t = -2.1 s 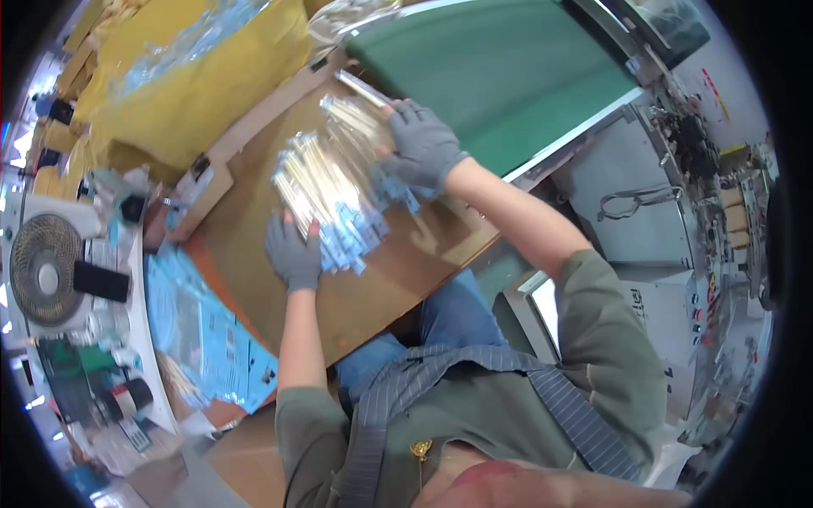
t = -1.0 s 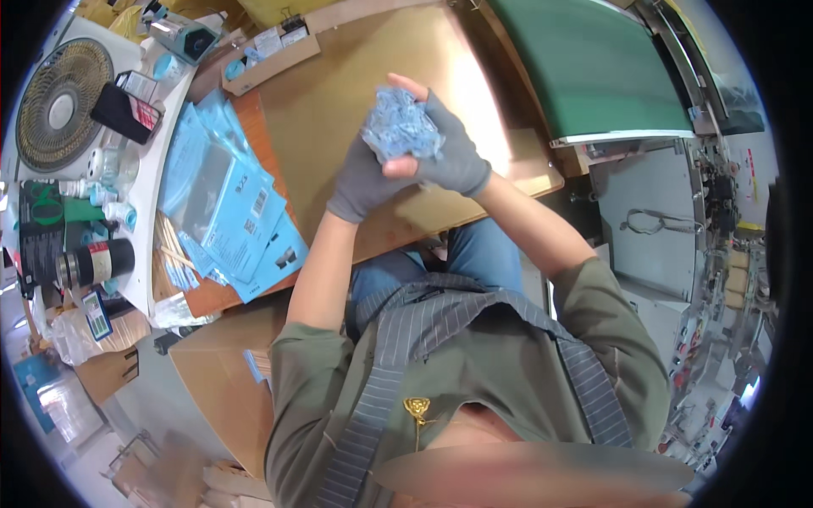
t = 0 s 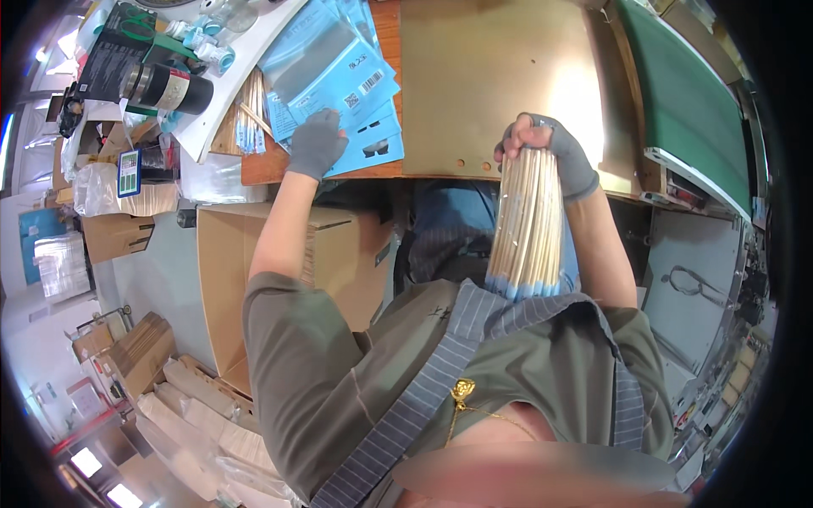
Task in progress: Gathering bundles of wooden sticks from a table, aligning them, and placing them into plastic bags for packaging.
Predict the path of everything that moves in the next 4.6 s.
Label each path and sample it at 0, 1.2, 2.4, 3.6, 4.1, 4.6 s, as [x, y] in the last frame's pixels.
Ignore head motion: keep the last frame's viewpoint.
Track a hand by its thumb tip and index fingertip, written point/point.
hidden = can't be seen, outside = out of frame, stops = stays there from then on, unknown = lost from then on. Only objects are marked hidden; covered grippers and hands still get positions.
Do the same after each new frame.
bundle of wrapped wooden chopsticks: [527, 213] [529, 216] [518, 229] [542, 121] [218, 283] hidden
blue and clear plastic bag: [320, 63] [314, 71] [517, 118] [531, 132] [223, 305] hidden
left hand: [341, 129]/[334, 113] [348, 83]/[332, 94] [496, 188]/[495, 178] [507, 101]/[547, 99] [222, 330]/[223, 301] [254, 280]/[256, 277]
right hand: [531, 131]/[524, 143] [526, 133]/[502, 128] [524, 180]/[502, 179] [527, 153]/[519, 136] [496, 177]/[474, 115] [490, 176]/[488, 150]

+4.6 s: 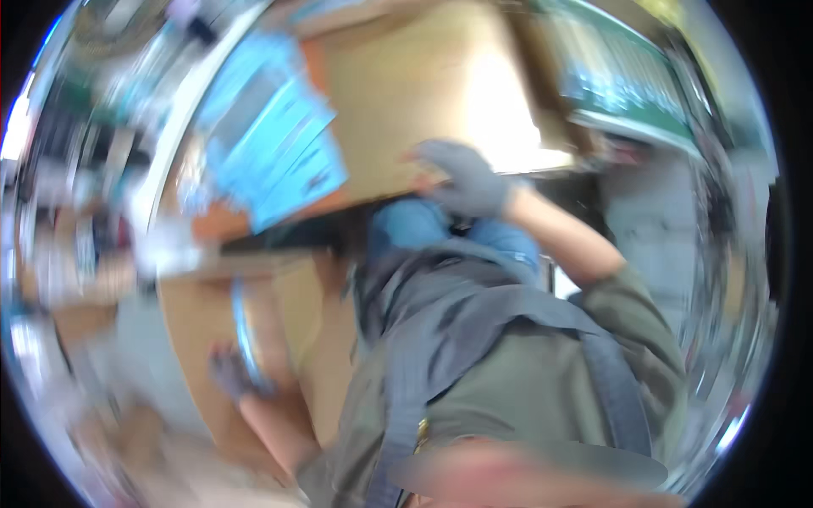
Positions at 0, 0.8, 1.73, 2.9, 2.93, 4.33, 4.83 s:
left hand: [222, 349]/[222, 345] [407, 91]/[381, 75] [412, 87]/[385, 68] stops
right hand: [418, 186]/[411, 161] [444, 199]/[450, 157] [471, 133]/[486, 116] [448, 177]/[477, 132] stops

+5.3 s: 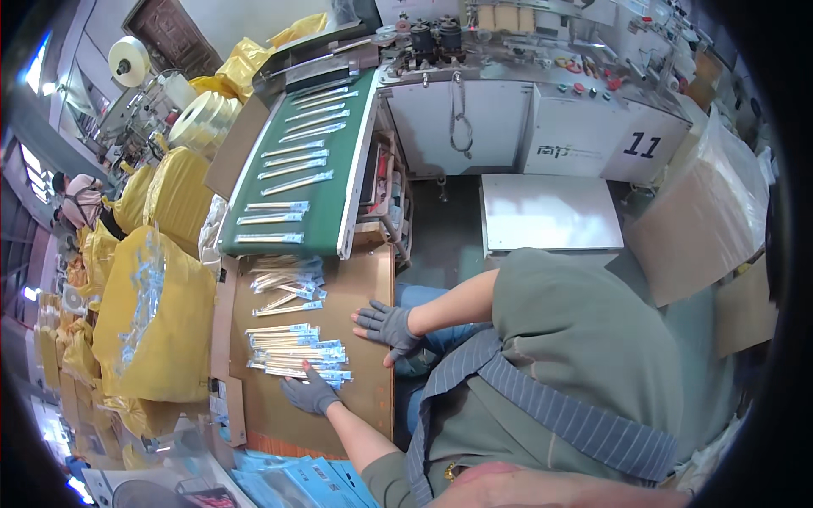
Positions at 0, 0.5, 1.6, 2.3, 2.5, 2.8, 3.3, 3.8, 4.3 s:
bundle of wrapped wooden chopsticks: [297, 353] [297, 353] [297, 353] [298, 334] [299, 342] [288, 366] [291, 393] [404, 403] [410, 410]
left hand: [304, 362]/[285, 378] [305, 364]/[285, 378] [320, 378]/[292, 383] [288, 355]/[290, 368] [274, 344]/[284, 341] [276, 358]/[270, 358] [332, 388]/[300, 380] [341, 473]/[335, 474] [348, 489]/[336, 489]

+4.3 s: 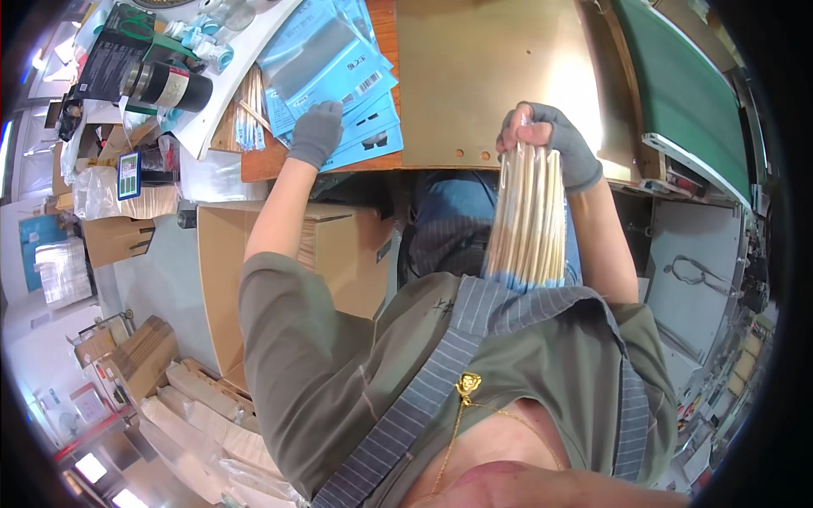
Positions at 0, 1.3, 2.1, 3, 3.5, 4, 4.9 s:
bundle of wrapped wooden chopsticks: [528, 211] [507, 208] [509, 212] [551, 59] [567, 87] [318, 144] hidden
blue and clear plastic bag: [318, 61] [422, 91] [471, 66] [543, 42] [547, 69] [314, 235] hidden
left hand: [340, 120]/[337, 106] [483, 128]/[491, 134] [501, 152]/[507, 131] [486, 1]/[465, 6] outside [246, 156]/[336, 171] [235, 227]/[234, 220]
right hand: [527, 128]/[519, 135] [485, 132]/[453, 110] [506, 147]/[492, 152] [651, 34]/[650, 33] [559, 137]/[607, 29] [393, 247]/[360, 244] [496, 172]/[496, 142]

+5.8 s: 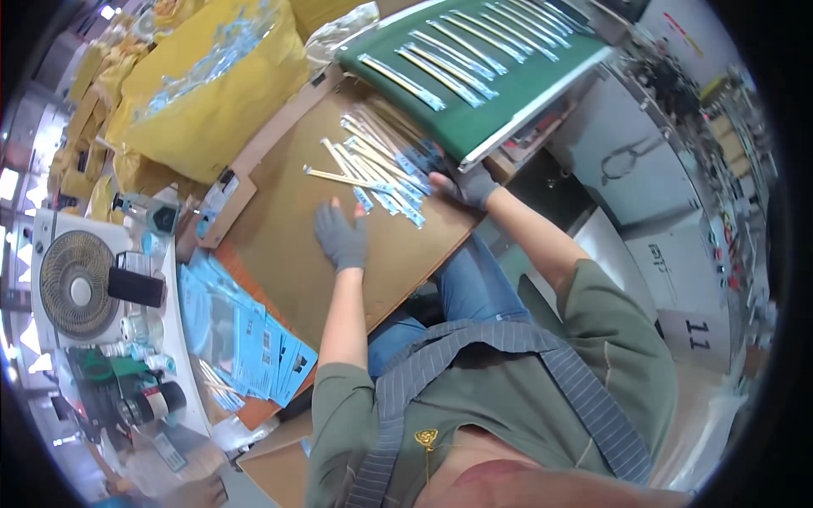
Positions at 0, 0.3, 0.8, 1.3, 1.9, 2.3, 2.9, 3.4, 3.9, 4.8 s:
pile of wrapped wooden chopsticks: [379, 171] [379, 171] [351, 208] [330, 257] [330, 257] [303, 284] stops
left hand: [358, 208]/[331, 199] [332, 214]/[307, 208] [326, 239]/[303, 232] [328, 245]/[298, 241] [316, 242]/[286, 240] [318, 266]/[309, 252] [322, 266]/[306, 259] [320, 267]/[305, 258] [321, 265]/[306, 256] [326, 270]/[314, 257]
right hand: [436, 179]/[442, 143] [377, 217]/[380, 177] [343, 201]/[348, 187] [351, 199]/[361, 192] [338, 219]/[341, 216] [317, 227]/[334, 224] [334, 185]/[343, 190] [332, 208]/[340, 211] [339, 190]/[348, 187] [363, 163]/[367, 152]

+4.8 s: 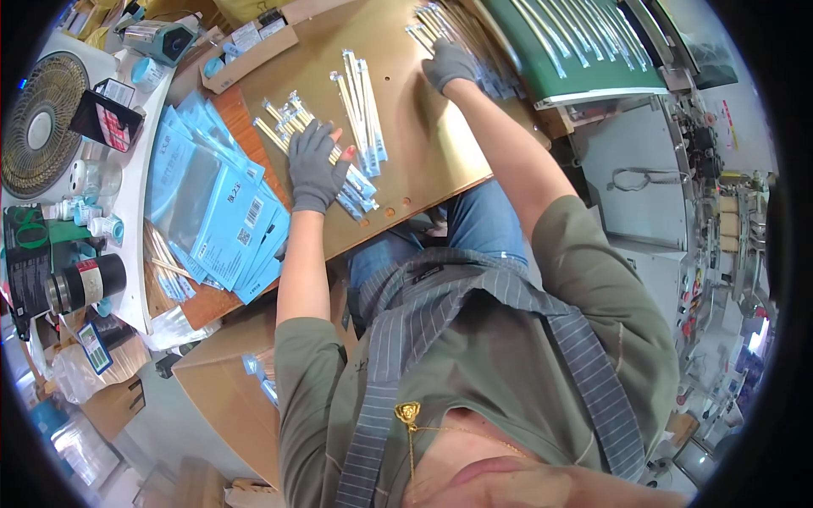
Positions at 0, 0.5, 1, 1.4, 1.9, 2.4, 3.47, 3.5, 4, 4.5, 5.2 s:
pile of wrapped wooden chopsticks: [320, 155] [320, 155] [313, 144] [301, 157] [301, 157] [301, 157] [293, 157] [292, 149] [292, 149] [292, 149] [299, 147]
handful of wrapped wooden chopsticks: [464, 51] [464, 51] [436, 66] [430, 76] [451, 73] [452, 77] [430, 75] [431, 75] [447, 81] stops
left hand: [350, 148]/[340, 129] [352, 144]/[338, 120] [368, 140]/[356, 127] [347, 141]/[337, 123] [349, 130]/[339, 117] [424, 113]/[416, 94] [340, 134]/[343, 114] [340, 135]/[343, 114] [384, 121]/[368, 88] [396, 94]/[376, 73] [345, 125]/[327, 104]
right hand: [428, 58]/[432, 52] [368, 107]/[373, 102] [419, 65]/[440, 44] [410, 68]/[416, 67] [433, 70]/[442, 68] [435, 78]/[443, 73] [411, 66]/[420, 65] [414, 65]/[422, 64] [432, 77]/[431, 79] [429, 81]/[428, 84] [435, 52]/[431, 56]

